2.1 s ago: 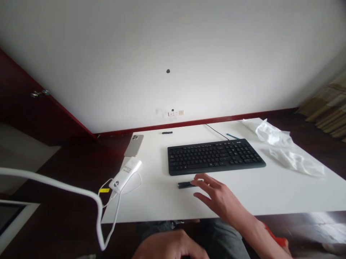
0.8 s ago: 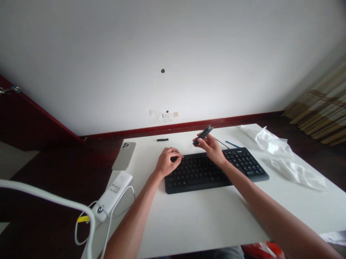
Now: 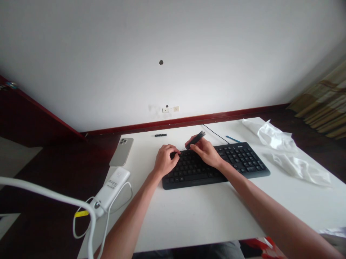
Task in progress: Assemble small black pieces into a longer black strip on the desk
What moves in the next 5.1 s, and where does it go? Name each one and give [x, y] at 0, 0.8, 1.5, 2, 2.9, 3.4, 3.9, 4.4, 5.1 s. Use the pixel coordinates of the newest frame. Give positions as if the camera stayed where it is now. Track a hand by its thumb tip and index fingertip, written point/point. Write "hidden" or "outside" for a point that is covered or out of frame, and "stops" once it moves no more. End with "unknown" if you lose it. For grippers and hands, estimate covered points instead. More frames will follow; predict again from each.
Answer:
black keycap puller tool: [196, 139] [192, 147] [189, 141] [191, 140] [201, 135] stops
small black keycap: hidden hidden [179, 152] [180, 152] [168, 138] [169, 135] stops
left hand: [176, 154]/[180, 155] [178, 154]/[181, 153] [179, 154]/[180, 154] [179, 155]/[180, 154] [168, 138]/[168, 139] [168, 135]/[170, 135] stops
right hand: [190, 145]/[189, 143] [186, 154]/[180, 151] [182, 151]/[183, 148] [185, 150]/[184, 146] [193, 145]/[192, 142] stops

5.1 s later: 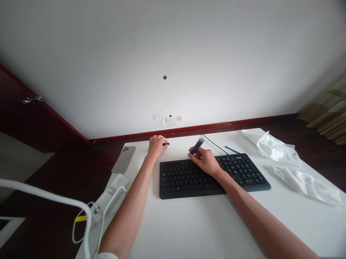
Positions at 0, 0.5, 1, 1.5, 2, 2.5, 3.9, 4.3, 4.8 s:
black keycap puller tool: [197, 146] [199, 146] [200, 148] [196, 154] [193, 155] [191, 150] [192, 150] [192, 147] [199, 145]
left hand: [167, 145]/[168, 144] [178, 158]/[180, 158] [181, 166]/[184, 163] [179, 167]/[183, 164] [179, 165]/[183, 163] [179, 164]/[183, 164] [181, 164]/[183, 163] [182, 164]/[182, 163] [176, 160]/[176, 159]
right hand: [190, 155]/[190, 153] [190, 153]/[189, 151] [189, 156]/[188, 154] [188, 160]/[185, 158] [187, 163]/[183, 160] [184, 160]/[184, 158] [184, 160]/[184, 158] [184, 158]/[184, 155] [188, 154]/[189, 151]

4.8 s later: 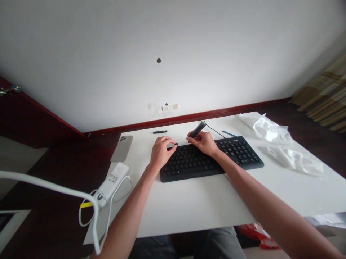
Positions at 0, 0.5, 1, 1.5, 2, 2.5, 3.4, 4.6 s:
small black keycap: [176, 145] [171, 134] [171, 131] stops
left hand: [175, 146]/[175, 145] [170, 135]/[170, 134] [170, 132]/[171, 131] [167, 132]/[168, 130] [167, 132]/[168, 131] [170, 131]/[171, 127] [185, 151]/[187, 149] [185, 151]/[187, 148]

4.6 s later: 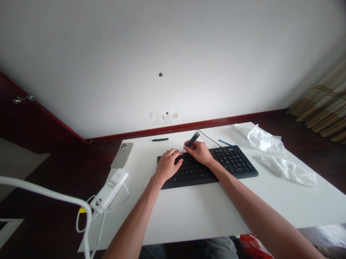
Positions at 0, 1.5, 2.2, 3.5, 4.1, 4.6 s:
black keycap puller tool: [192, 140] [197, 147] [197, 153] [192, 154] [192, 148] [189, 150]
right hand: [185, 147]/[185, 146] [189, 153]/[186, 153] [188, 157]/[185, 155] [185, 157]/[183, 155] stops

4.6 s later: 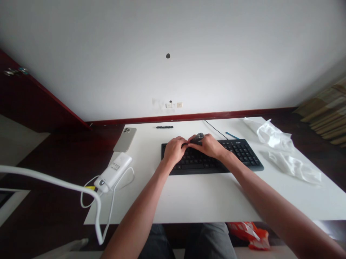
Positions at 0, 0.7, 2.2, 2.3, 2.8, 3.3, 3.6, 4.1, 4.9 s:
black keycap puller tool: [197, 139] [197, 134] [212, 125] [211, 125] [214, 124] [213, 124] stops
small black keycap: hidden [187, 143] [174, 136] [172, 135] [180, 127] [180, 126] [177, 126] stops
left hand: [188, 145]/[189, 144] [188, 146]/[188, 145] [172, 137]/[173, 137] [171, 137]/[171, 137] [178, 130]/[178, 130] [178, 127]/[179, 127] [175, 128]/[176, 127] stops
right hand: [190, 145]/[187, 143] [190, 143]/[188, 142] [200, 131]/[198, 134] [199, 132]/[198, 135] [203, 129]/[201, 133] [202, 130]/[200, 134] stops

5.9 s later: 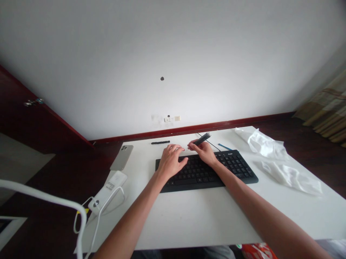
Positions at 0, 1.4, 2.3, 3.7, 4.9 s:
black keycap puller tool: [201, 140] [198, 147] [194, 151] [195, 156] [187, 148]
left hand: [186, 157]/[185, 151] [191, 172]/[185, 159] [184, 159]/[185, 159] stops
right hand: [190, 144]/[189, 144] [189, 154]/[188, 153] [187, 157]/[185, 156] [187, 160]/[185, 159] [183, 158]/[181, 158]

